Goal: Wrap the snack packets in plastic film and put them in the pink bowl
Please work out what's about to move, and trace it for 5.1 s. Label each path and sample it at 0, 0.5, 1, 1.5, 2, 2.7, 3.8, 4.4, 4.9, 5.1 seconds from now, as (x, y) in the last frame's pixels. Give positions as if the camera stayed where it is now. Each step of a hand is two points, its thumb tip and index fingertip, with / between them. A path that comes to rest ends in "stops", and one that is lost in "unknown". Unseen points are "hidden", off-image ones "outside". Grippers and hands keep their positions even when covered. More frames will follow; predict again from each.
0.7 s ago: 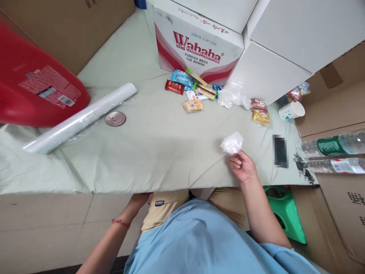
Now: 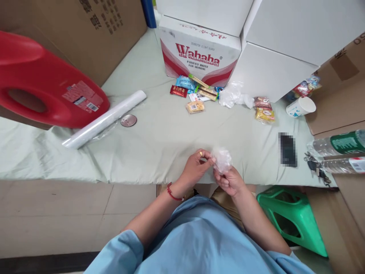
clear plastic film sheet: (222, 159) (216, 165) (207, 167) (202, 163) (203, 164) (208, 164) (208, 158) (217, 165) (218, 163) (213, 160)
left hand: (217, 159)/(213, 160) (212, 163)/(206, 167) (201, 163)/(196, 165) (185, 152)/(181, 155) (191, 155)/(183, 156) (194, 160)/(186, 151) (192, 163)/(184, 147) (195, 157)/(196, 158) (194, 146)/(193, 146) (190, 130)/(185, 130)
right hand: (215, 167)/(215, 168) (222, 162)/(220, 157) (217, 161)/(216, 161) (225, 158)/(225, 160) (214, 163)/(212, 162) (222, 156)/(221, 159) (230, 147)/(233, 147) (218, 187)/(211, 184) (201, 187)/(192, 177) (200, 188)/(191, 178)

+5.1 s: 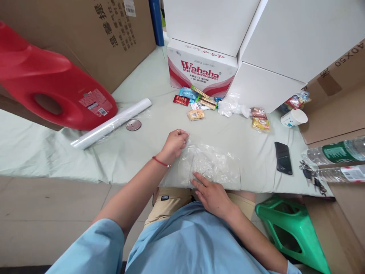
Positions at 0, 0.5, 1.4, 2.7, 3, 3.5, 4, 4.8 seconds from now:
clear plastic film sheet: (211, 165) (214, 159) (210, 158) (205, 162) (205, 162) (205, 162) (210, 161) (198, 146)
yellow-orange snack packet: (196, 115) (196, 115) (196, 115) (203, 150) (208, 146) (205, 154) stops
left hand: (190, 135)/(185, 135) (198, 150)/(202, 150) (195, 147)/(194, 135) (193, 145)/(194, 135) (194, 146)/(194, 135) (183, 152)/(187, 141) (178, 158)/(183, 146) (177, 161)/(182, 157)
right hand: (198, 192)/(190, 181) (197, 191)/(189, 181) (223, 145)/(220, 144) (207, 158)/(202, 148) (210, 152)/(204, 143) (228, 167)/(224, 157) (223, 141)/(219, 140) (184, 111)/(183, 108)

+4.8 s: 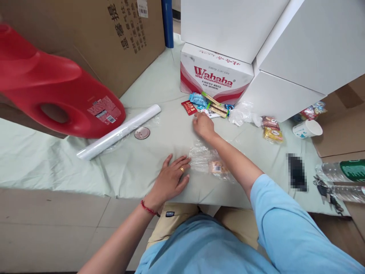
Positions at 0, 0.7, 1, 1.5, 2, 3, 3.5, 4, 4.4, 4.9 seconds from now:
clear plastic film sheet: (211, 162) (211, 162) (211, 162) (230, 167) (234, 178) (220, 188) (220, 188) (220, 188) (228, 186) (223, 166)
red snack packet: (189, 107) (196, 111) (233, 155) (257, 182) (253, 224) (219, 168) (219, 166) (223, 168) stops
left hand: (188, 174)/(192, 169) (193, 180)/(196, 168) (191, 179)/(194, 174) (199, 174)/(197, 168) (196, 171)/(187, 184) (192, 194)/(199, 164) (193, 194)/(199, 163) (186, 195)/(196, 179) (192, 178)/(192, 180) (171, 169)/(170, 166)
right hand: (195, 119)/(193, 115) (198, 119)/(198, 116) (235, 162)/(231, 156) (257, 192)/(246, 181) (262, 236)/(246, 222) (219, 177)/(214, 161) (219, 172)/(214, 160) (241, 202)/(240, 182) (249, 182)/(244, 180) (236, 157)/(239, 163)

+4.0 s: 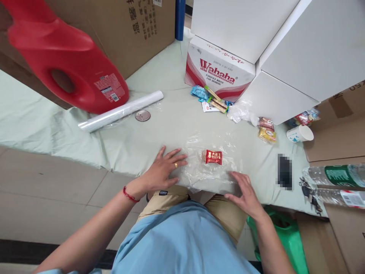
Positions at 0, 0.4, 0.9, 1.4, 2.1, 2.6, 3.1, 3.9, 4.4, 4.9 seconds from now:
clear plastic film sheet: (211, 162) (216, 165) (215, 152) (221, 153) (223, 153) (207, 151) (207, 151) (202, 150) (203, 153) (209, 150)
red snack packet: (214, 157) (214, 157) (214, 157) (214, 157) (215, 154) (208, 154) (208, 155) (205, 154) (204, 154) (207, 150)
left hand: (177, 178)/(189, 165) (185, 162)/(185, 165) (166, 149)/(166, 147) (214, 159)/(217, 153) (207, 160)/(216, 156) (190, 148)/(195, 146) (199, 146)/(199, 146) (197, 146)/(198, 133) (195, 145)/(198, 144) (207, 165)/(217, 156)
right hand: (228, 190)/(230, 171) (238, 171)/(233, 170) (229, 149)/(231, 156) (231, 150)/(232, 155) (213, 135)/(215, 136) (210, 155)/(206, 154) (211, 154)/(204, 150) (210, 156)/(202, 149) (209, 162)/(197, 157) (217, 165)/(210, 160)

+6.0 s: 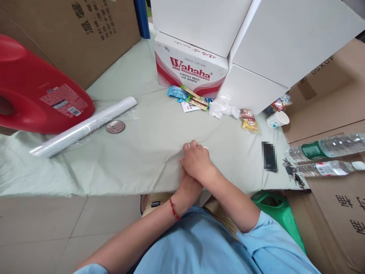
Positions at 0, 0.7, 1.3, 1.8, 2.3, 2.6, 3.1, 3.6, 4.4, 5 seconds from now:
clear plastic film sheet: hidden (222, 153) (263, 118) (252, 116) (255, 117) stops
yellow-orange snack packet: hidden (222, 152) (262, 119) (255, 117) hidden hidden hidden hidden hidden hidden
small folded plastic film wad: (236, 113) (236, 113) (236, 113) (236, 113) (232, 115) (254, 113) hidden hidden (239, 108) (239, 108)
clear plastic film sheet: hidden hidden hidden hidden hidden hidden (225, 101) (229, 113) (200, 141) (202, 139)
left hand: (200, 171)/(205, 160) (180, 188)/(189, 180) (160, 171)/(166, 161) (159, 172)/(166, 161) (158, 171)/(163, 165) (158, 170)/(162, 166) (156, 171)/(162, 166) (166, 161)/(171, 160) (198, 139)/(196, 141) (191, 132)/(187, 135)
right hand: (181, 158)/(187, 148) (230, 156)/(230, 148) (259, 123)/(265, 121) (260, 118)/(257, 116) (233, 121)/(233, 120) (251, 122)/(252, 119) (224, 103)/(225, 97) (222, 117)/(225, 117) unknown

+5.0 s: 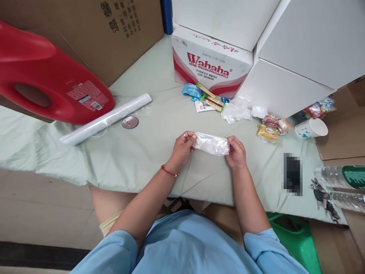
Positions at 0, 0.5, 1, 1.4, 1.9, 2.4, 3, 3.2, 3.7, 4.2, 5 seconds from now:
clear plastic film sheet: (212, 144) (206, 144) (202, 142) (205, 141) (206, 141) (213, 145) (211, 146) (211, 146) (209, 146) (216, 153) (220, 142)
left hand: (199, 135)/(195, 138) (201, 136)/(195, 137) (200, 135)/(196, 137) (205, 143)/(201, 141) (208, 145)/(206, 148) (206, 145)/(201, 147) (200, 139)/(201, 135) (202, 140)/(197, 133) (188, 135)/(190, 136) (206, 138)/(210, 136) (216, 142)/(217, 144)
right hand: (228, 137)/(228, 144) (209, 148)/(212, 145) (208, 149)/(209, 151) (210, 149)/(210, 150) (208, 148)/(211, 152) (222, 141)/(222, 144) (226, 140)/(226, 143) (226, 139)/(227, 142) (228, 139)/(229, 142) (229, 139)/(230, 143) (240, 136)/(235, 139)

